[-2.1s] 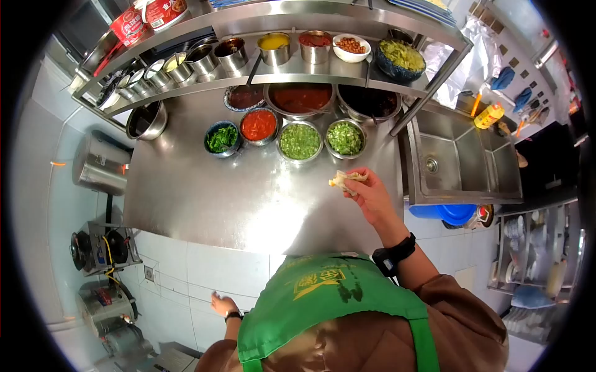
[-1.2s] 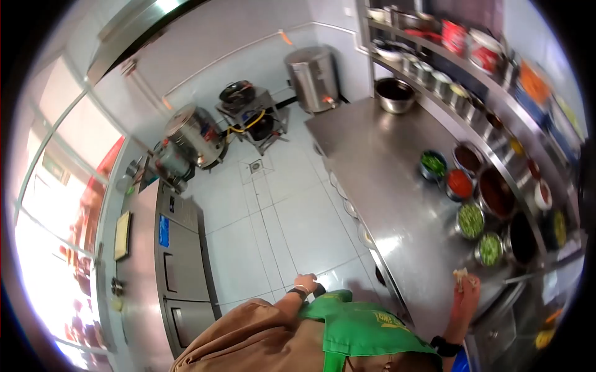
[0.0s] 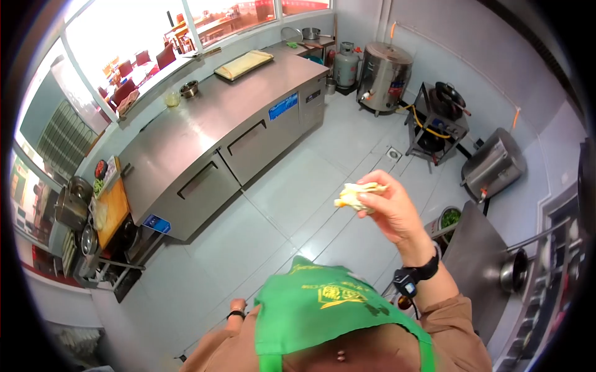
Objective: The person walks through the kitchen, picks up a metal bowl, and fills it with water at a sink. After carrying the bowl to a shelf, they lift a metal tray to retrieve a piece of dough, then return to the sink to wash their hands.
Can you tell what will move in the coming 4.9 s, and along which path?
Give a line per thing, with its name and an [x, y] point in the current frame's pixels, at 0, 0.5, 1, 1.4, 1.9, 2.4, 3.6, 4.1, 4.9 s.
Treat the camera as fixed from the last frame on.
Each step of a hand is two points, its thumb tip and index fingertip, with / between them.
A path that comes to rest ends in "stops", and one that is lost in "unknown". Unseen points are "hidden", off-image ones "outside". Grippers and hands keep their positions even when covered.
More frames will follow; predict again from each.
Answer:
torn piece of flatbread: [357, 195] [332, 235] outside hidden [54, 301] [51, 213] hidden hidden hidden
clear plastic bag of flatbread: [99, 216] [99, 216] [99, 216] [99, 216] [99, 216] [99, 216] [99, 216] [98, 216] [80, 214]
left hand: [247, 300]/[245, 300] [246, 323]/[245, 320] [237, 340]/[236, 338] [220, 343]/[218, 341] [217, 351]/[216, 350] [190, 328]/[188, 327] [133, 308]/[134, 306] [87, 236]/[86, 235] [72, 221]/[73, 222]
right hand: [363, 193]/[362, 183] [344, 229]/[324, 221] unknown

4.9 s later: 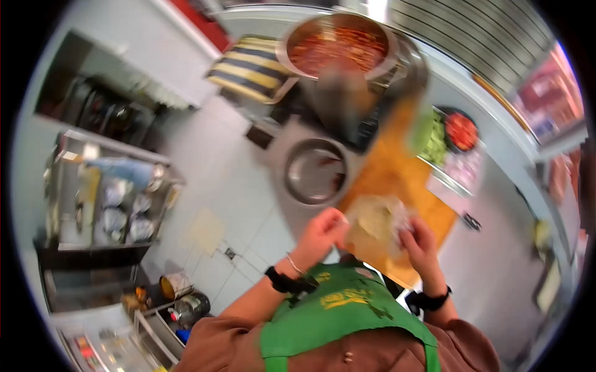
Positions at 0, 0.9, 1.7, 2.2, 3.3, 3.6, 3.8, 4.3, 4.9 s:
clear plastic bag of flatbread: [376, 223] [173, 239] [153, 188] [140, 155] [127, 168] [127, 168] [127, 168] [128, 167] [126, 161]
left hand: [345, 222]/[345, 223] [173, 250]/[188, 244] [147, 184]/[152, 180] [137, 153]/[139, 149] [154, 146]/[156, 145] [147, 150]/[148, 150] [140, 158]/[140, 161] [129, 167]/[131, 171] [136, 153]/[136, 159]
right hand: [403, 229]/[401, 228] [153, 265]/[151, 263] [151, 160]/[151, 161] [162, 129]/[165, 131] [156, 122]/[157, 123] [167, 128]/[168, 130] [173, 135]/[175, 137] [154, 132]/[156, 133] [152, 129]/[154, 131]

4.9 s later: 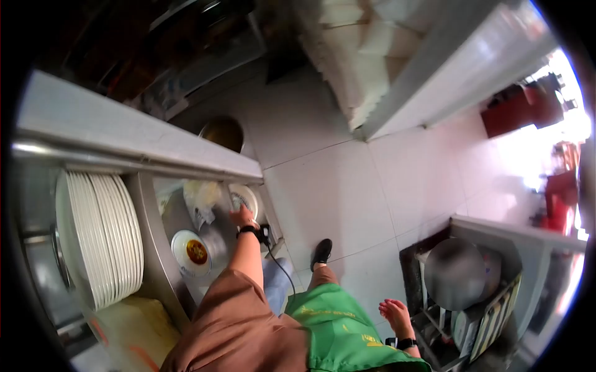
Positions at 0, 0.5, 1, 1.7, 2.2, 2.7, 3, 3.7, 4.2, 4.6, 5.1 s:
left hand: [244, 201]/[234, 205] [375, 276]/[372, 273] [408, 349]/[405, 347] outside outside outside outside outside outside outside outside
right hand: [390, 300]/[387, 299] [409, 340]/[406, 336] outside outside outside outside outside outside outside outside outside

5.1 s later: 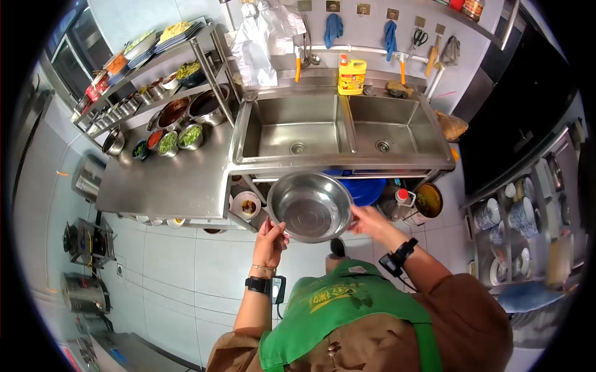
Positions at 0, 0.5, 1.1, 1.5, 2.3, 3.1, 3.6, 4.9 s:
stainless steel bowl: [310, 206] [291, 117] [302, 89] [304, 86] [293, 91] [286, 96] [293, 115] [195, 305]
small meat pieces on the bone: [272, 226] [266, 133] hidden hidden hidden hidden hidden outside
left hand: [283, 223]/[276, 223] [269, 131]/[266, 134] [283, 97]/[280, 98] [284, 95]/[282, 96] [277, 98]/[274, 99] [276, 104]/[274, 103] [279, 106]/[283, 101] outside
right hand: [352, 203]/[348, 213] [308, 66]/[312, 70] [300, 49]/[300, 46] [305, 46]/[299, 44] [304, 46]/[297, 44] [295, 52]/[294, 48] [306, 119]/[302, 118] [217, 297]/[220, 299]

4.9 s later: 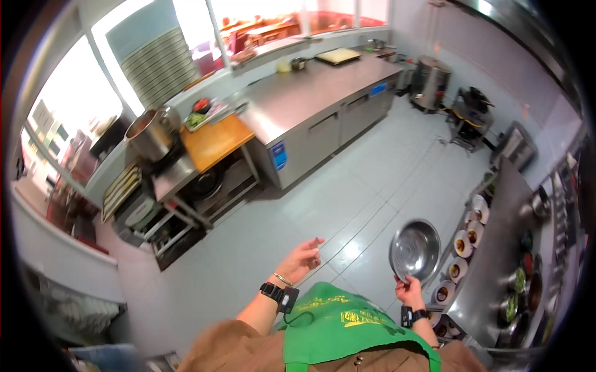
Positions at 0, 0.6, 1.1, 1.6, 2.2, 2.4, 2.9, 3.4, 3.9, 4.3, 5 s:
stainless steel bowl: [414, 251] [294, 187] [240, 172] [185, 170] [174, 162] stops
small meat pieces on the bone: [317, 246] [215, 222] [196, 197] [162, 173] [155, 147] [158, 127] [146, 89] [145, 88] [145, 88] [145, 88] [144, 118]
left hand: [316, 248]/[322, 242] [214, 221]/[218, 219] [190, 196]/[194, 198] [158, 173]/[160, 173] [152, 149]/[153, 149] [152, 129]/[155, 130] [145, 91]/[145, 88] [144, 85]/[148, 83] [143, 84]/[145, 83] [144, 87]/[148, 84] [143, 117]/[145, 119]
right hand: [405, 274]/[401, 273] [307, 198]/[307, 200] [251, 172]/[253, 176] [188, 166]/[189, 169] [211, 163]/[210, 165] [243, 158]/[242, 160] [283, 182]/[282, 184] stops

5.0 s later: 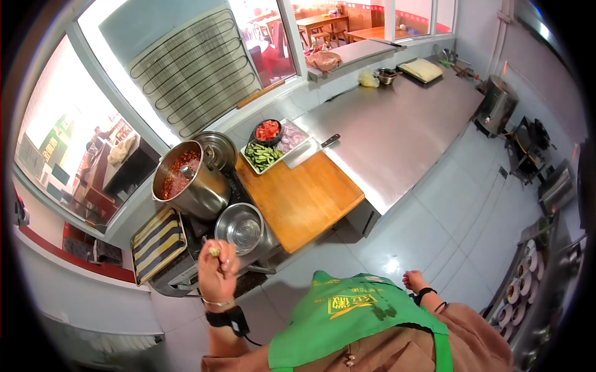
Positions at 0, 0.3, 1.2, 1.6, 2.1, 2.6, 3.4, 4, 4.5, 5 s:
small meat pieces on the bone: [215, 253] [260, 267] [285, 315] outside [403, 231] [414, 268] outside outside hidden hidden
left hand: [212, 251]/[219, 252] [254, 266]/[261, 267] outside outside [406, 240]/[405, 236] [408, 259]/[410, 260] [412, 333]/[410, 337] outside outside outside
right hand: [405, 271]/[403, 273] [394, 263]/[393, 264] [407, 272]/[407, 273] [410, 274]/[410, 275] [407, 244]/[401, 247] [418, 260]/[414, 263] outside outside outside outside

